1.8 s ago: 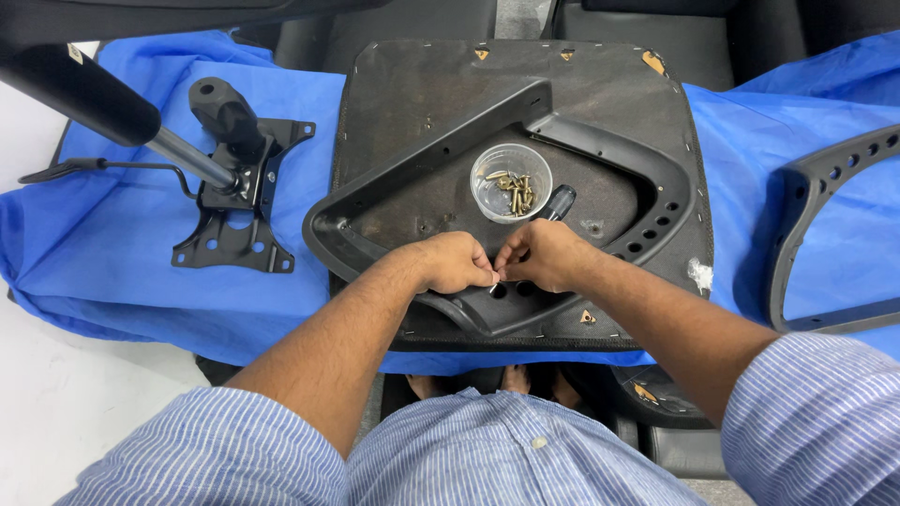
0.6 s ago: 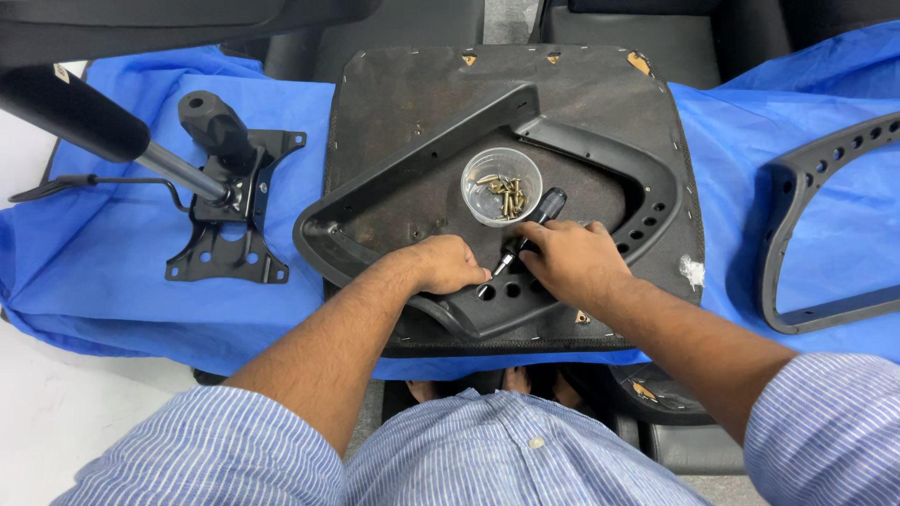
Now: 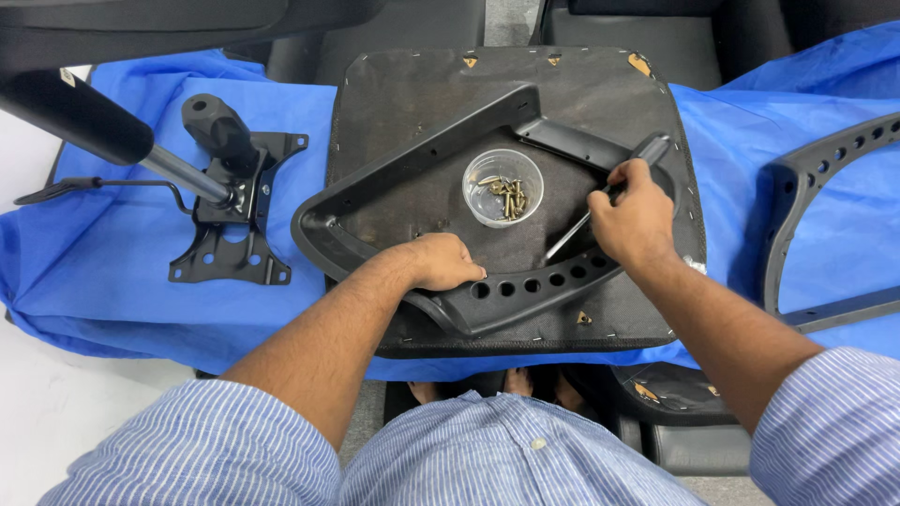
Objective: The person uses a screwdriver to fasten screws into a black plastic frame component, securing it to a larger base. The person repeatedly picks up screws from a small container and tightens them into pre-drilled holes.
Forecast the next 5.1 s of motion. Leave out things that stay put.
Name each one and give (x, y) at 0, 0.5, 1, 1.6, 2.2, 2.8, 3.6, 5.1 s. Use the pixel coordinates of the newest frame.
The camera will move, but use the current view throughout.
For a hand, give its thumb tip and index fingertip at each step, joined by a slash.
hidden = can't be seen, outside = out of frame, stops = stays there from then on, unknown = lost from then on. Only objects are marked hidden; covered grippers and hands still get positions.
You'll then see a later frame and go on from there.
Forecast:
black-handled screwdriver: (609, 195) (565, 127) (551, 121) (610, 113) (592, 174) (529, 235) (527, 276) (523, 276)
left hand: (481, 278)/(462, 284) (482, 279)/(460, 286) (482, 280)/(469, 278) (477, 286)/(464, 288) (479, 285)/(469, 279) (483, 286)/(469, 285) (485, 292)/(476, 289) (482, 280)/(481, 284)
right hand: (598, 197)/(618, 184) (611, 157)/(623, 113) (553, 172)/(545, 166) (635, 126)/(626, 118) (590, 158)/(591, 162) (506, 250)/(503, 238) (499, 298)/(495, 290) (497, 291)/(495, 280)

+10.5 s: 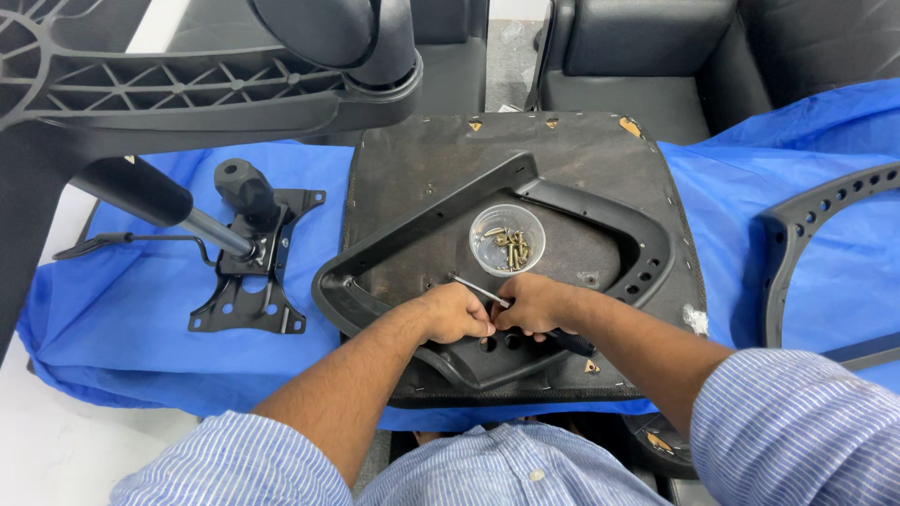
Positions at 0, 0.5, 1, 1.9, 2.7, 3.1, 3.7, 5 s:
black-handled screwdriver: (526, 315) (525, 313) (521, 311) (519, 311) (510, 301) (500, 288) (520, 174) (539, 197)
right hand: (498, 327)/(501, 324) (500, 336)/(499, 327) (502, 335)/(499, 326) (498, 336)/(499, 324) (510, 318)/(490, 284) (505, 313)/(492, 282) (543, 171)/(506, 141) (518, 211)/(524, 189)

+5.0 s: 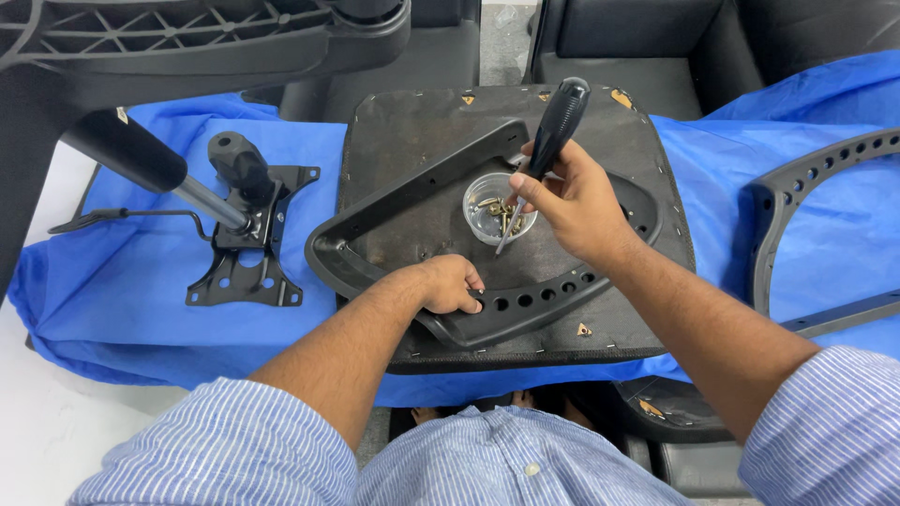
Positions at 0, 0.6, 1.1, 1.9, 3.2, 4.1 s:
black-handled screwdriver: (539, 164) (529, 187) (504, 200) (489, 210) (510, 223) (508, 217)
left hand: (477, 312)/(477, 299) (479, 299)/(479, 283) (481, 299)/(478, 283) (482, 299)/(478, 285) (483, 285)/(485, 279) (484, 293)/(485, 287)
right hand: (516, 179)/(522, 157) (510, 195)/(514, 185) (482, 213)/(489, 199) (475, 234)/(474, 208) (489, 238)/(495, 221) (486, 234)/(493, 218)

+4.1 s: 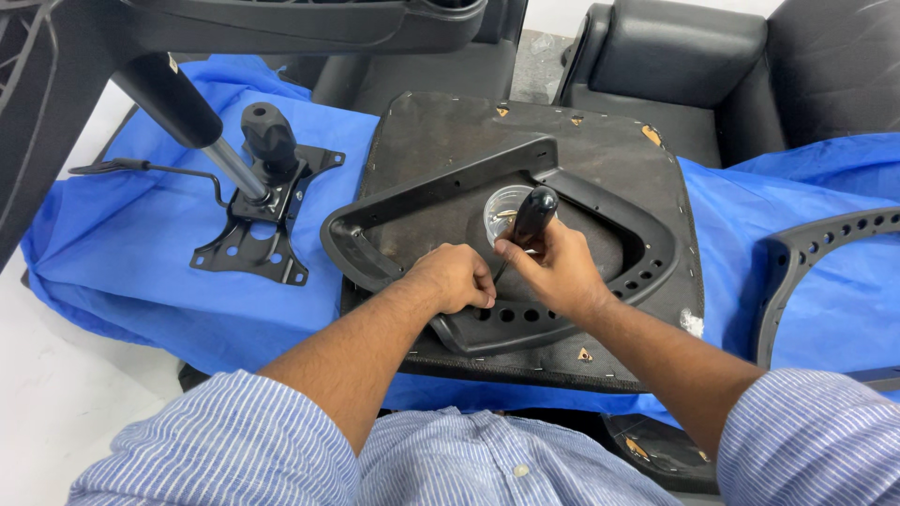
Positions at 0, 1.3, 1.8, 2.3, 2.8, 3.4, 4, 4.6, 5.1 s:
black-handled screwdriver: (523, 235) (525, 237) (529, 234) (542, 224) (527, 229) (518, 238) (508, 242) (497, 242) (500, 243)
right hand: (499, 248)/(508, 234) (501, 253)/(508, 239) (505, 248)/(514, 234) (519, 231)/(528, 221) (507, 243)/(512, 229) (500, 258)/(500, 247) (490, 267)/(498, 250) (486, 268)/(485, 245) (484, 267)/(491, 246)

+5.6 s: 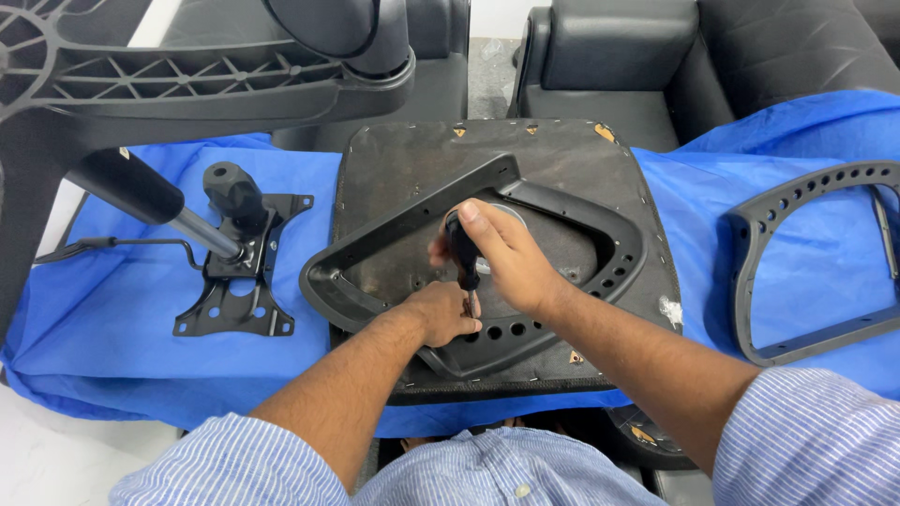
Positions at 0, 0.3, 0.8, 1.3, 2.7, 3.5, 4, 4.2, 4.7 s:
left hand: (478, 329)/(468, 321) (478, 328)/(475, 321) (473, 333)/(471, 322) (465, 337)/(471, 326) (459, 345)/(452, 339) (461, 350)/(462, 333) (466, 338)/(466, 332) (465, 338)/(467, 327) (462, 345)/(465, 329)
right hand: (462, 211)/(441, 241) (464, 210)/(448, 249) (454, 212)/(437, 249) (463, 208)/(432, 234) (455, 216)/(433, 245) (462, 217)/(447, 251) (457, 217)/(433, 249) (443, 229)/(432, 260) (451, 226)/(430, 257)

